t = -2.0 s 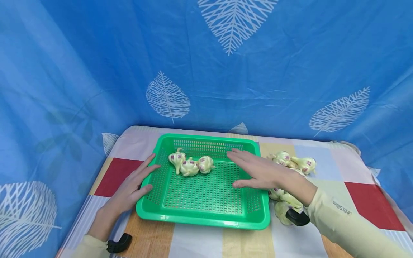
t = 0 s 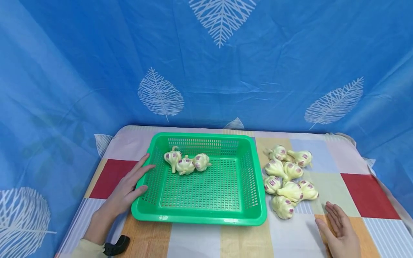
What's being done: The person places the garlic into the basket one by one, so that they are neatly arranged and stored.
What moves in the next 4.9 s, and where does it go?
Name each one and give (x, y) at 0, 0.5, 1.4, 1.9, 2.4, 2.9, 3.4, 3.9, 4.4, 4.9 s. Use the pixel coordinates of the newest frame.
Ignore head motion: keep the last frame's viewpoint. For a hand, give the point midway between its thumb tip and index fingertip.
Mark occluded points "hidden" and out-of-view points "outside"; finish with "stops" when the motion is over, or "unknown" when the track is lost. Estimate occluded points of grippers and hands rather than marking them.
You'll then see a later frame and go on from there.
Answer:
garlic bulb: (308, 191) (308, 191) (308, 190) (309, 190) (317, 185) (317, 172) (301, 166) (274, 164) (248, 159) (231, 159)
right hand: (328, 210) (320, 188) (310, 189) (311, 189) (321, 183) (321, 171) (304, 164) (276, 162) (249, 158) (229, 159)

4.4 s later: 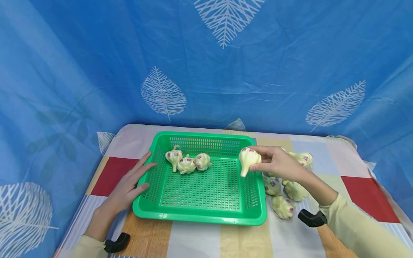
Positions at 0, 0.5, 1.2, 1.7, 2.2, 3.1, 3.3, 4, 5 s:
garlic bulb: (249, 159) (232, 159) (220, 161) stops
right hand: (250, 158) (230, 159) (219, 164) (218, 168) (221, 167) (234, 165) (242, 171) (280, 189) (319, 211)

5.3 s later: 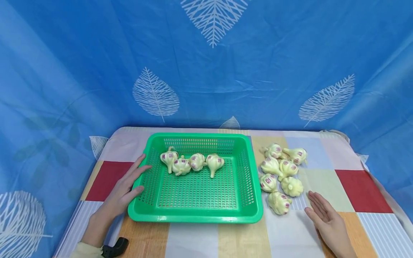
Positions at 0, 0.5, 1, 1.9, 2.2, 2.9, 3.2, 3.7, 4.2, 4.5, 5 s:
garlic bulb: (292, 186) (292, 186) (292, 186) (296, 187) (301, 183) (287, 177) (279, 175) (248, 175) (209, 183) (195, 181) (178, 184)
right hand: (313, 200) (301, 184) (295, 185) (300, 185) (306, 182) (293, 175) (284, 173) (250, 175) (208, 184) (195, 183) (177, 186)

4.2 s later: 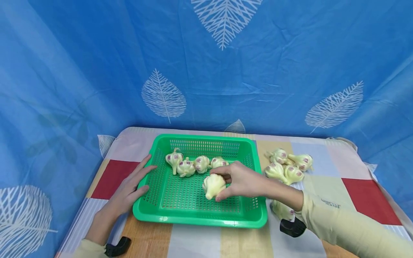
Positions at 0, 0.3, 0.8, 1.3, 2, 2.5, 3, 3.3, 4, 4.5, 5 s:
garlic bulb: (214, 186) (200, 182) (182, 185) (171, 185) (167, 183) stops
right hand: (212, 187) (199, 185) (181, 187) (171, 184) (168, 176) (171, 183) (173, 175) (179, 175) (215, 182) (243, 188) (268, 196)

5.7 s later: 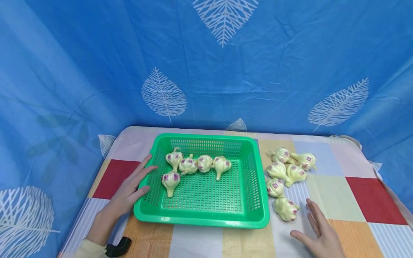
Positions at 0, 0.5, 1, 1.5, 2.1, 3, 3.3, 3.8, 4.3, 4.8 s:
garlic bulb: (286, 209) (286, 209) (283, 208) (284, 208) (297, 201) (280, 188) (263, 185) (236, 183) (215, 176) (198, 180)
right hand: (300, 215) (289, 209) (284, 207) (285, 207) (297, 199) (279, 187) (263, 185) (235, 183) (215, 180) (197, 181)

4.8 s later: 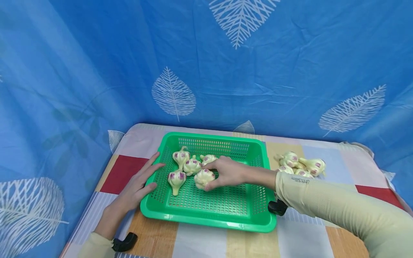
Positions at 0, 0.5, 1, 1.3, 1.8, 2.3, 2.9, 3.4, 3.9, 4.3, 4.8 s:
garlic bulb: (205, 179) (197, 186) (192, 187) stops
right hand: (203, 181) (197, 190) (191, 191) (190, 191) (191, 188) (202, 183) (244, 181) (274, 189) (303, 203) (322, 205) (331, 186)

